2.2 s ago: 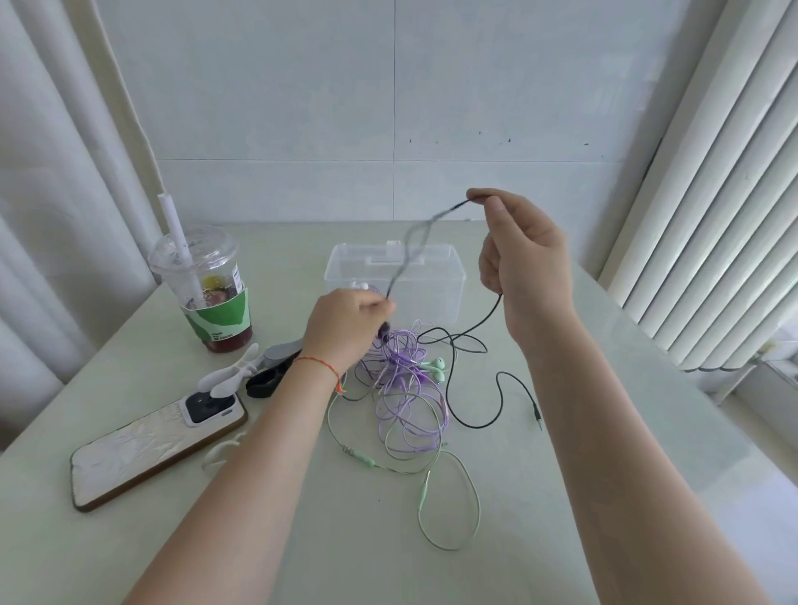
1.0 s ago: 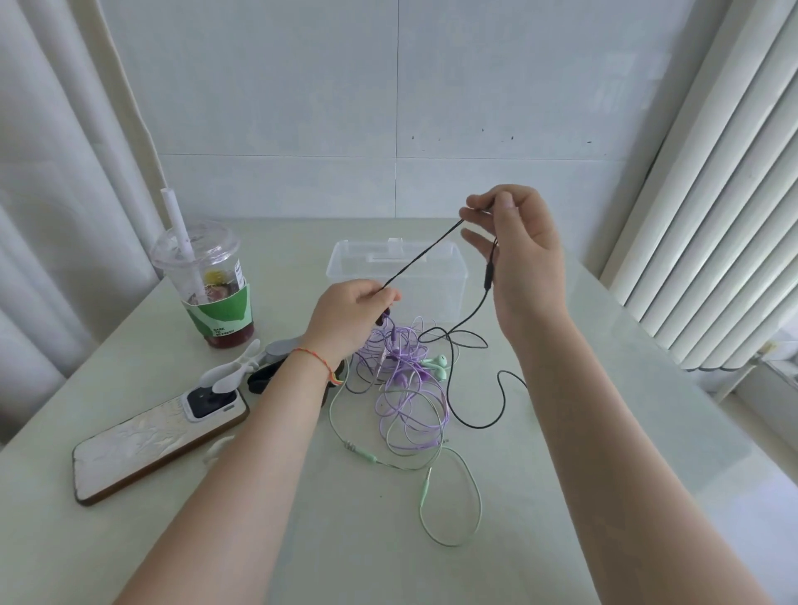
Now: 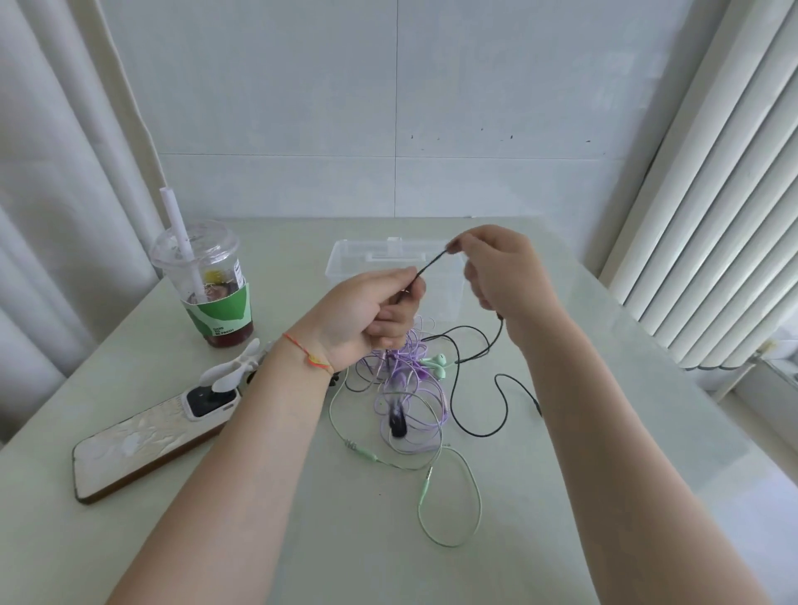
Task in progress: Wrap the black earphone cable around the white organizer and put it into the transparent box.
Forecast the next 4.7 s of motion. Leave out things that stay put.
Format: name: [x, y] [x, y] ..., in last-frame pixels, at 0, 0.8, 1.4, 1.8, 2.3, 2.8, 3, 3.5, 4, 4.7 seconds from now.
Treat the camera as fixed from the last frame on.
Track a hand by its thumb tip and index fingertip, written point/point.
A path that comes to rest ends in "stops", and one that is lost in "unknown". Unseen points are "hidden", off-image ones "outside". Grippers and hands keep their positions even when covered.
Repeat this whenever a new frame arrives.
black wired earphones: [434, 261] [414, 296] [431, 309] [388, 272] [378, 277] [395, 297] [408, 312] [388, 281] [388, 284] [401, 320]
left hand: [415, 272]/[421, 298] [412, 289]/[410, 315] [439, 297]/[461, 303] [388, 237]/[405, 220] [374, 243]/[386, 227] [398, 280]/[410, 270] [407, 291]/[426, 294] [391, 248]/[415, 234] [387, 255]/[400, 243] [413, 288]/[428, 311]
right hand: [468, 245]/[450, 253] [426, 292]/[414, 295] [456, 240]/[442, 244] [406, 288]/[415, 314] [384, 315]/[408, 336] [410, 282]/[409, 296] [426, 265]/[431, 278] [408, 288]/[410, 314] [392, 316]/[394, 331] [429, 294]/[412, 294]

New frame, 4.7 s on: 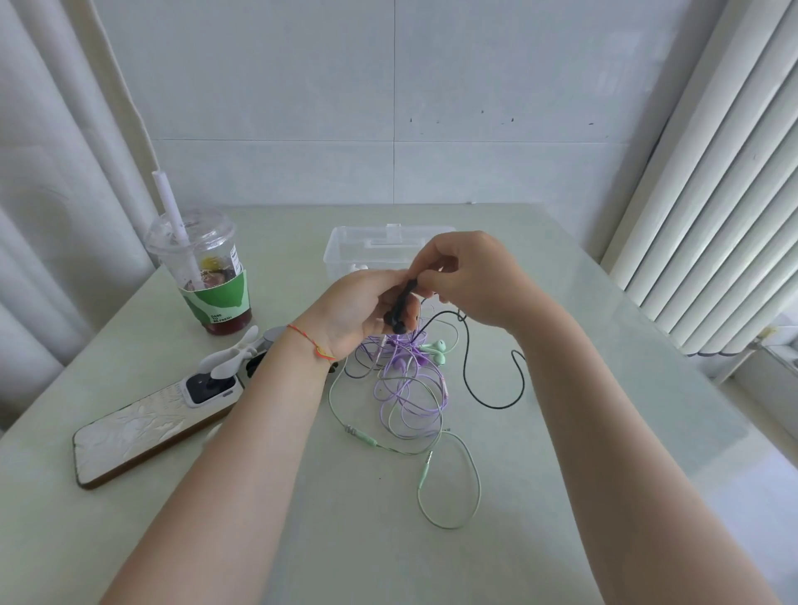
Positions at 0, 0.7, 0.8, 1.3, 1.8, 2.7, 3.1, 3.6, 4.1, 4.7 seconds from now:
black wired earphones: [400, 306] [413, 318] [421, 315] [400, 274] [350, 279] [402, 284] [403, 282] [402, 285] [407, 292] [414, 303]
left hand: [412, 273]/[428, 297] [428, 307]/[442, 307] [428, 309]/[440, 306] [397, 258]/[402, 244] [351, 251]/[348, 269] [401, 263]/[408, 275] [396, 258]/[410, 272] [402, 251]/[401, 275] [410, 269]/[426, 278] [419, 274]/[441, 285]
right hand: [428, 279]/[411, 279] [435, 272]/[432, 279] [428, 268]/[427, 274] [420, 290]/[413, 311] [469, 317]/[487, 290] [420, 287]/[406, 272] [431, 284]/[420, 265] [425, 289]/[421, 292] [417, 246]/[422, 273] [417, 259]/[429, 278]

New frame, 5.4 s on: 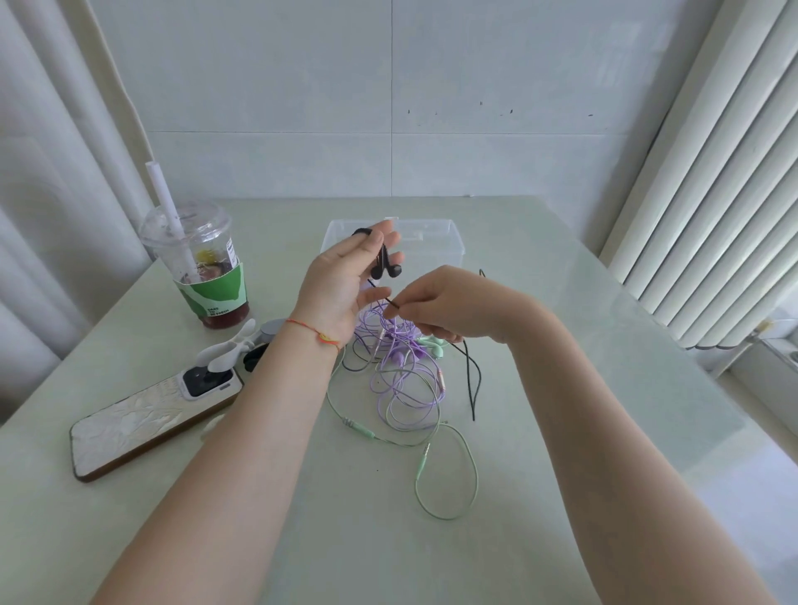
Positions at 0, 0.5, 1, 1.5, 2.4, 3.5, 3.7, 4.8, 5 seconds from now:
black wired earphones: [380, 259] [389, 295] [409, 281] [387, 266] [417, 296] [384, 277] [396, 292] [380, 255] [383, 271]
left hand: [378, 232]/[392, 225] [399, 272]/[413, 279] [407, 250]/[435, 251] [386, 238]/[402, 229] [426, 267]/[437, 279] [393, 251]/[404, 248] [404, 262]/[416, 274] [373, 223]/[391, 215] [390, 238]/[402, 232]
right hand: [400, 313]/[389, 321] [417, 270]/[420, 281] [423, 247]/[420, 264] [398, 306]/[388, 315] [430, 242]/[427, 252] [404, 296]/[401, 312] [415, 260]/[428, 273] [399, 311]/[398, 325] [395, 315]/[410, 333]

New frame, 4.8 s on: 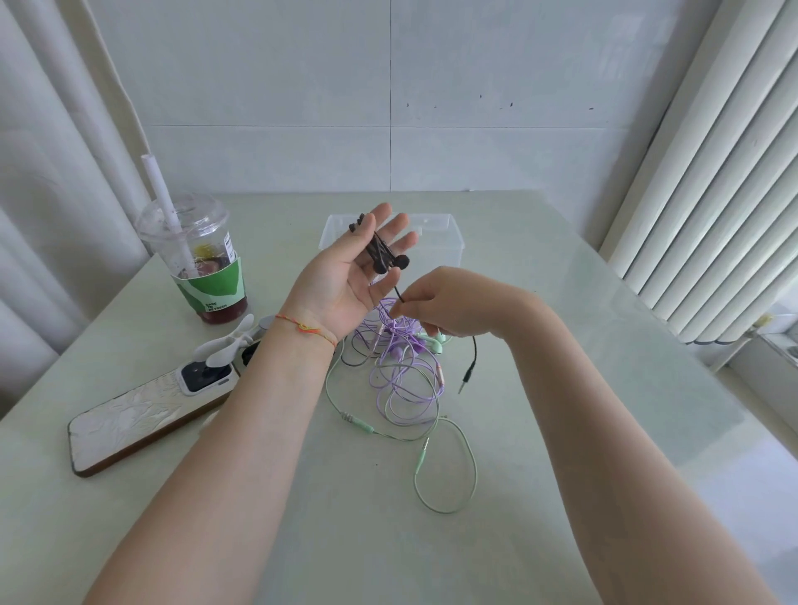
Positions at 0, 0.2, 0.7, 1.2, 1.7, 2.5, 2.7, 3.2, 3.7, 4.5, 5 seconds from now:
black wired earphones: [379, 250] [382, 265] [388, 285] [420, 275] [393, 255] [397, 266] [393, 262] [388, 256] [385, 260] [365, 281] [321, 293]
white cable organizer clip: [226, 342] [226, 342] [226, 342] [226, 342] [226, 342] [226, 342] [226, 342] [226, 342] [226, 342] [226, 342] [246, 310]
left hand: [372, 217]/[390, 209] [389, 232]/[401, 226] [398, 259]/[406, 271] [412, 238]/[400, 270] [375, 225]/[363, 254] [382, 225]/[381, 264] [377, 223]/[376, 264] [360, 227]/[370, 261] [359, 226]/[375, 261] [346, 262]/[358, 278] [247, 335]/[251, 313]
right hand: [398, 306]/[397, 320] [394, 310]/[409, 328] [408, 277]/[411, 294] [444, 232]/[436, 250] [411, 248]/[409, 269] [420, 271]/[414, 277] [404, 256]/[403, 267] [407, 249]/[402, 228] [401, 246]/[399, 238] [383, 265]/[376, 262] [339, 273]/[333, 272]

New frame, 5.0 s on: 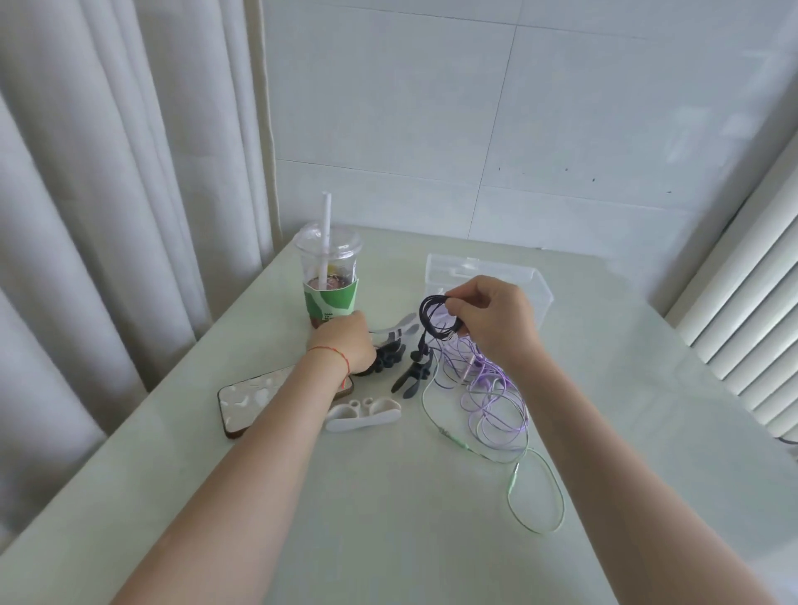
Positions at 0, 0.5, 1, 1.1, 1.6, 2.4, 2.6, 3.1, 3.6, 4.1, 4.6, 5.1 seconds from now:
black wired earphones: [438, 319] [463, 313] [513, 325] [511, 336] [493, 335] [502, 311] [512, 303] [527, 292] [524, 295] [530, 311] stops
white cable organizer clip: [371, 323] [406, 294] [471, 286] [473, 287] [480, 279] [504, 293] [510, 287] [497, 283] [525, 297] [537, 304] stops
left hand: [358, 344]/[359, 327] [423, 306]/[416, 292] [467, 285]/[479, 287] [469, 282]/[478, 289] [487, 294]/[492, 268] [511, 295]/[516, 299] [521, 303]/[523, 298] [506, 292]/[510, 288] [507, 312]/[532, 296] [524, 327]/[525, 306] [518, 322]/[525, 303] [520, 324]/[539, 301]
right hand: [456, 305]/[451, 303] [480, 301]/[476, 298] [526, 311]/[524, 307] [519, 318]/[517, 315] [503, 318]/[502, 316] [515, 294]/[515, 296] [521, 289]/[525, 290] [541, 281]/[540, 281] [540, 281]/[540, 278] [540, 298]/[542, 297] [537, 299]/[538, 298] [551, 301]/[543, 298]

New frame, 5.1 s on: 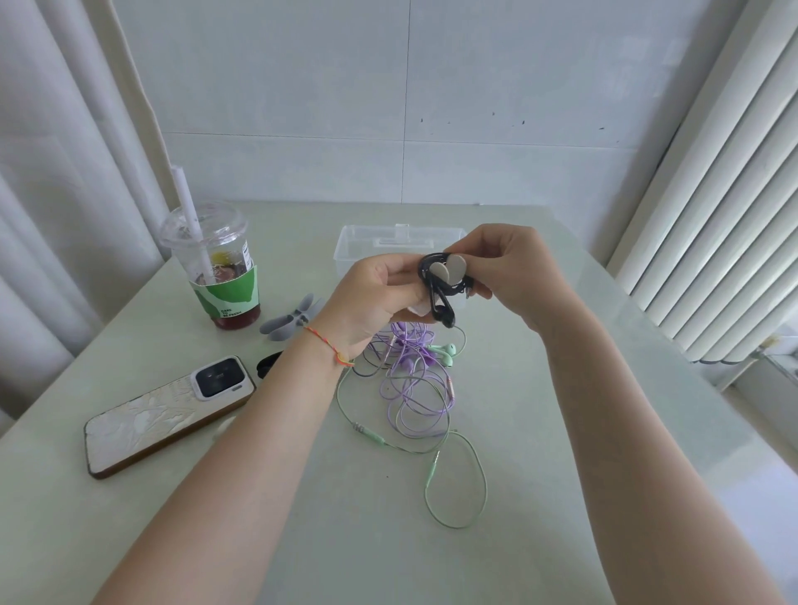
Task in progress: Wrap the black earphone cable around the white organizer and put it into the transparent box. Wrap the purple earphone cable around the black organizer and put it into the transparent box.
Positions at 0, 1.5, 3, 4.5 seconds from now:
black wired earphones: [444, 279] [409, 266] [421, 253] [414, 275]
white cable organizer clip: [443, 274] [408, 250] [409, 240] [412, 270]
purple wired earphones: [411, 365] [411, 365] [411, 365] [416, 347]
left hand: [428, 298]/[446, 269] [395, 259]/[383, 248] [346, 258]/[355, 252] [399, 282]/[403, 263]
right hand: [461, 267]/[452, 264] [446, 268]/[451, 243] [448, 242]/[445, 244] [433, 270]/[433, 270]

